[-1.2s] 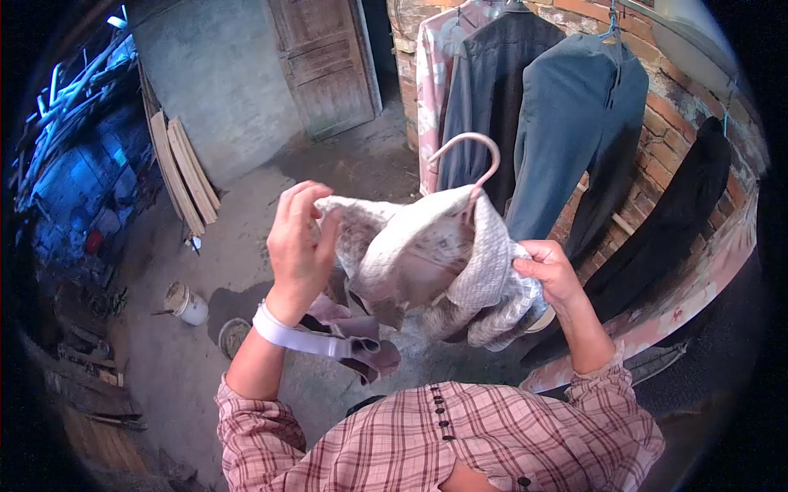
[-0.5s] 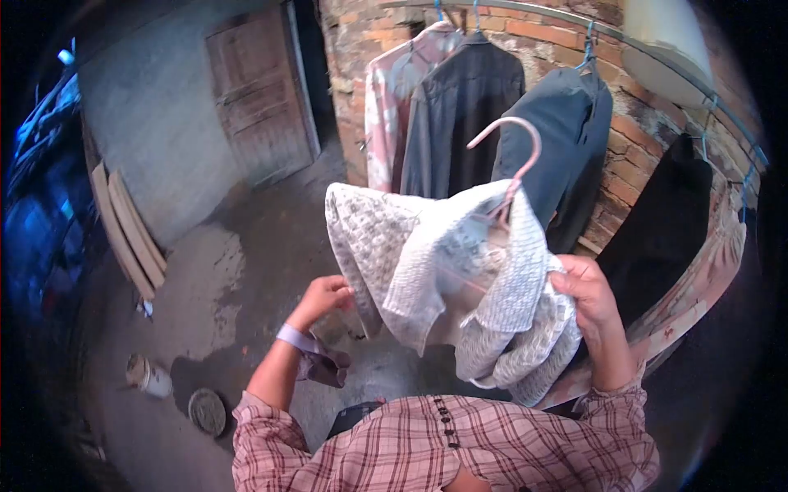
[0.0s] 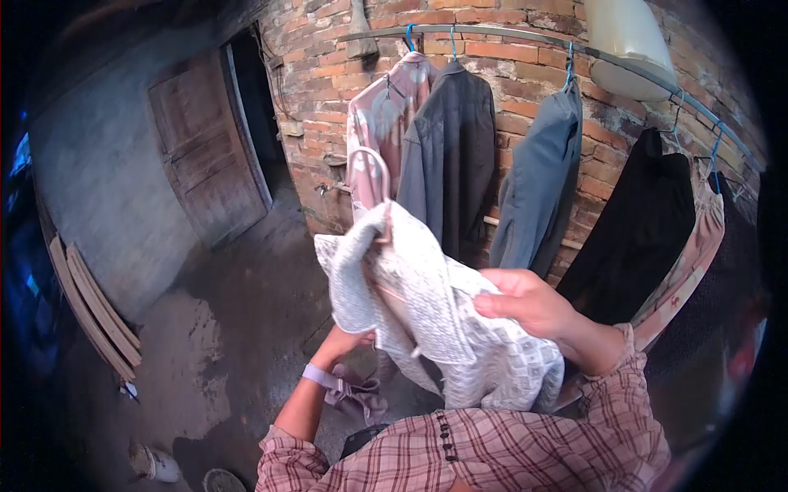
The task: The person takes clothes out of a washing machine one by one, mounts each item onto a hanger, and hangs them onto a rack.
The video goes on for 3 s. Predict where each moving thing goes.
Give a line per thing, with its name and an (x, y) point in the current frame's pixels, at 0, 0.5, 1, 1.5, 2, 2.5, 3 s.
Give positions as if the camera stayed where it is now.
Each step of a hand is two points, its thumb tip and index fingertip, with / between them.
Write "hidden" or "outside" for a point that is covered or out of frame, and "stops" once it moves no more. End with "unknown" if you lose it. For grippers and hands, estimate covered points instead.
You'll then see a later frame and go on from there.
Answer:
white patterned shirt: (437, 314) (326, 237) (312, 200) (360, 173) (335, 192) stops
pink plastic hanger: (385, 215) (298, 68) (333, 26) (374, 29) hidden hidden hidden
lavender bra: (353, 394) (291, 387) (290, 381) (275, 376) (304, 377) (442, 429) outside
left hand: (368, 326)/(371, 323) (314, 311)/(322, 304) (273, 293)/(291, 287) (285, 303)/(312, 305) (365, 342)/(383, 339) (491, 424)/(497, 422) outside
right hand: (474, 298)/(453, 294) (279, 114)/(276, 123) (287, 52)/(294, 64) (334, 57)/(348, 65) (317, 161)/(326, 158) (497, 471)/(498, 472) outside

